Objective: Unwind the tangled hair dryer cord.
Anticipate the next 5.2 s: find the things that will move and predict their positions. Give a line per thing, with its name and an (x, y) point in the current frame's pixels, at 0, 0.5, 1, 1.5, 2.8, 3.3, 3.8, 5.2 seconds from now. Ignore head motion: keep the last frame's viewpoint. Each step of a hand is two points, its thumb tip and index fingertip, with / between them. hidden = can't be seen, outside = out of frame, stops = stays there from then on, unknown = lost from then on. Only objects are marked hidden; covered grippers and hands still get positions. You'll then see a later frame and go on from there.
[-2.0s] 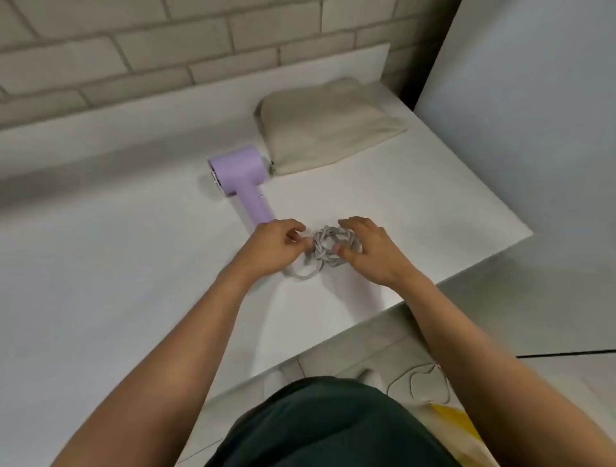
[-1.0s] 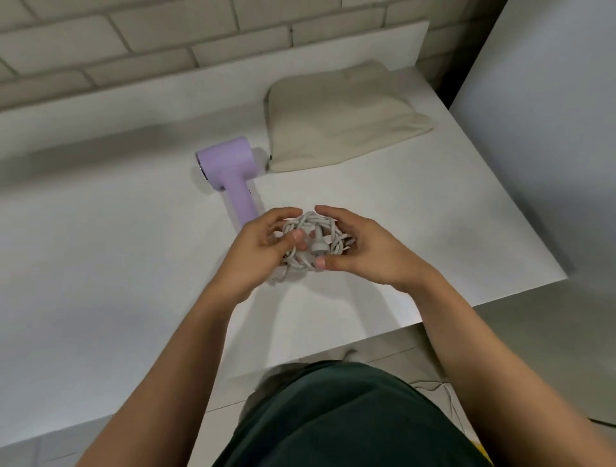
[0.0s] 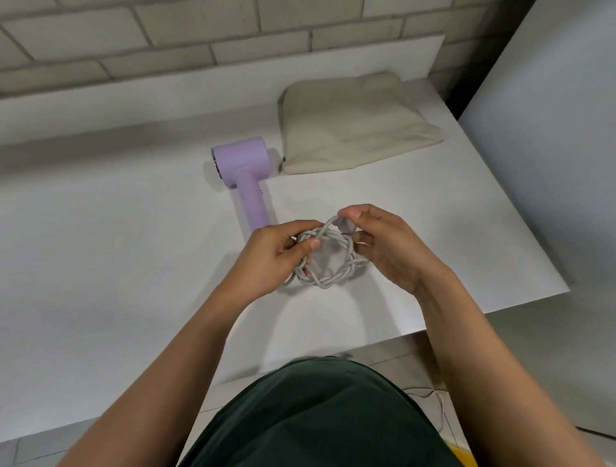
grey hair dryer power cord: (326, 255) (315, 269) (307, 246) (307, 247) (326, 252) (333, 240) (336, 226) (335, 206)
left hand: (315, 239)/(325, 227) (316, 249)/(320, 247) (295, 227)/(298, 223) (299, 224)/(304, 221) (290, 213)/(291, 205) (258, 235)/(251, 230) (250, 287)/(257, 278) (317, 251)/(326, 251)
right hand: (347, 214)/(340, 218) (348, 229)/(346, 199) (338, 241)/(336, 213) (330, 244)/(325, 220) (333, 235)/(331, 232) (343, 221)/(348, 230) (350, 205)/(350, 203) (350, 189)/(349, 187)

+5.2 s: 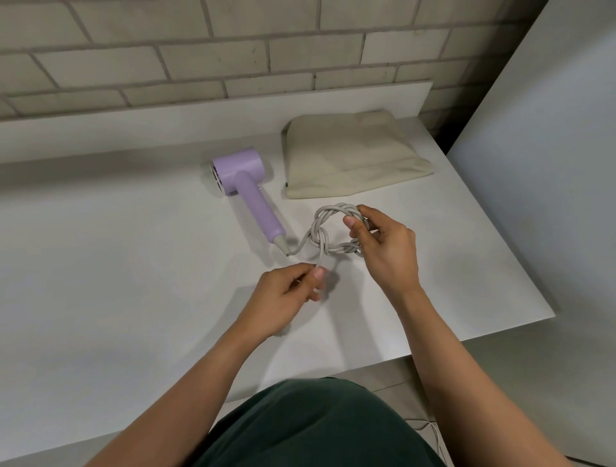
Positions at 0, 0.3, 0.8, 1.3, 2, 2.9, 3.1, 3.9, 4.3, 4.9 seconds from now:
grey hair dryer power cord: (337, 229) (329, 228) (327, 233) (319, 238) (331, 232) (329, 242) (329, 250) (319, 242) (313, 253) (309, 255)
left hand: (319, 271)/(327, 271) (306, 255)/(308, 261) (326, 259)/(303, 209) (313, 243)/(316, 219) (321, 238)/(323, 231) (315, 239)/(320, 242) (317, 247)/(323, 248) (298, 226)/(305, 208) (288, 235)/(303, 230) (289, 243)/(300, 233)
right hand: (351, 214)/(350, 212) (347, 214)/(343, 217) (343, 217)/(339, 213) (346, 230)/(343, 202) (343, 169)/(336, 175) (347, 184)/(336, 183) (338, 220)/(301, 214) (386, 180)/(354, 151) (383, 223)/(368, 218) (369, 219)/(357, 235)

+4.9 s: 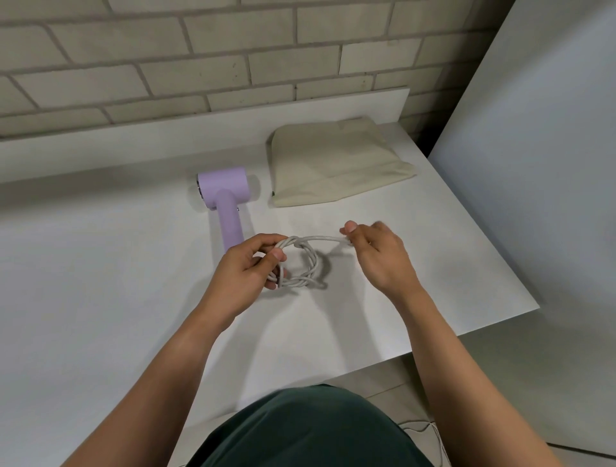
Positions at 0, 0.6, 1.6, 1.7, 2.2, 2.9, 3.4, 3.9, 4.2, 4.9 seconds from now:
grey hair dryer power cord: (296, 262) (299, 247) (314, 267) (315, 268) (307, 259) (313, 254) (317, 262) (313, 251) (318, 264) (316, 262)
left hand: (276, 251)/(287, 241) (293, 264)/(292, 245) (306, 251)/(313, 242) (314, 250)/(314, 245) (292, 221)/(296, 218) (307, 217)/(309, 214) (310, 229)/(326, 212) (300, 203)/(293, 207) (317, 235)/(330, 217) (293, 177)/(300, 167)
right hand: (353, 223)/(344, 240) (312, 264)/(317, 257) (323, 251)/(321, 266) (323, 254)/(320, 268) (320, 261)/(311, 237) (321, 248)/(313, 230) (323, 250)/(314, 239) (329, 246)/(318, 226) (330, 248)/(319, 237) (336, 258)/(330, 242)

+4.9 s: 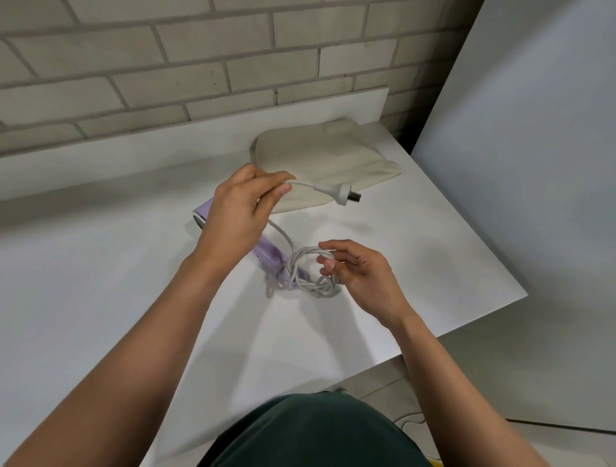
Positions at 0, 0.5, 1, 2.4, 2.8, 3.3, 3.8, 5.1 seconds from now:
grey hair dryer power cord: (311, 270) (310, 266) (317, 259) (316, 269) (307, 266) (318, 265) (311, 260) (322, 259)
left hand: (282, 185)/(288, 174) (336, 211)/(345, 210) (319, 192)/(323, 188) (287, 246)/(286, 250) (259, 223)/(261, 220) (311, 226)/(298, 233) (269, 211)/(270, 198) (283, 198)/(286, 201)
right hand: (330, 263)/(323, 248) (329, 259)/(318, 245) (337, 251)/(329, 237) (325, 247)/(321, 236) (322, 249)/(311, 236) (325, 238)/(317, 224) (321, 246)/(308, 242) (333, 237)/(324, 224)

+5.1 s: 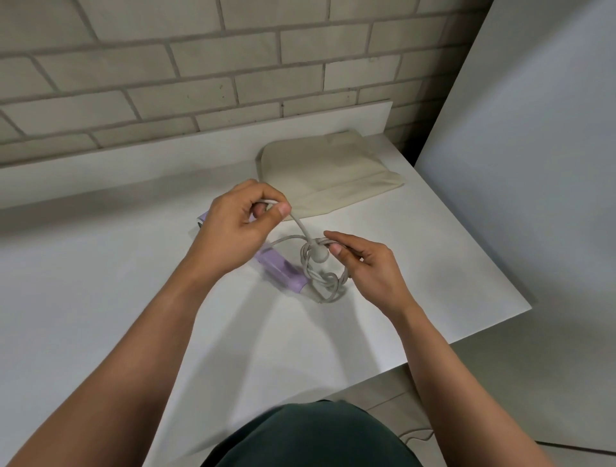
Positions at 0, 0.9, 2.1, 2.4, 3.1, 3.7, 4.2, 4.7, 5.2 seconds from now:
grey hair dryer power cord: (322, 267) (322, 245) (282, 287) (288, 273) (294, 267) (295, 265) (292, 275) (302, 269) (309, 266)
left hand: (284, 207)/(287, 210) (266, 298)/(274, 291) (274, 279)/(290, 270) (280, 264)/(294, 250) (293, 257)/(288, 246) (285, 260)/(281, 250) (292, 261)/(274, 251) (276, 230)/(261, 230) (301, 253)/(311, 249)
right hand: (333, 246)/(325, 233) (340, 231)/(332, 218) (317, 246)/(310, 245) (309, 258)/(296, 252) (320, 244)/(312, 234) (325, 236)/(319, 231) (302, 250)/(302, 263) (314, 251)/(306, 253) (315, 242)/(312, 244)

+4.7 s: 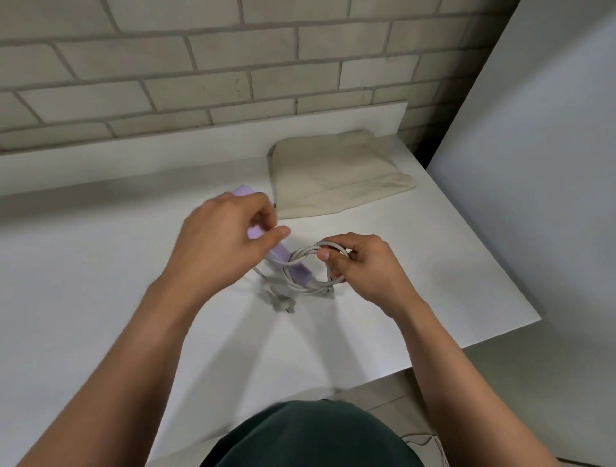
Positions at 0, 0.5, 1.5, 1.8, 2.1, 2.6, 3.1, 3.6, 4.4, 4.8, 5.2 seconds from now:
grey hair dryer power cord: (312, 268) (319, 265) (320, 258) (316, 256) (318, 256) (320, 267) (320, 265) (314, 261) (308, 256) stops
left hand: (288, 227)/(273, 227) (311, 252)/(321, 248) (315, 241)/(323, 243) (306, 238)/(316, 236) (311, 239)/(318, 243) (319, 248)/(323, 256) (315, 246)/(325, 246) (311, 240)/(321, 237) (302, 233)/(314, 227) (298, 229)/(308, 224) (312, 229)/(321, 225)
right hand: (324, 250)/(316, 252) (326, 241)/(322, 243) (349, 229)/(332, 215) (358, 217)/(334, 213) (388, 200)/(361, 186) (349, 242)/(330, 210) (360, 204)/(352, 200) (333, 226)/(321, 221) (355, 212)/(346, 213) (383, 226)/(376, 231) (377, 268)/(373, 272)

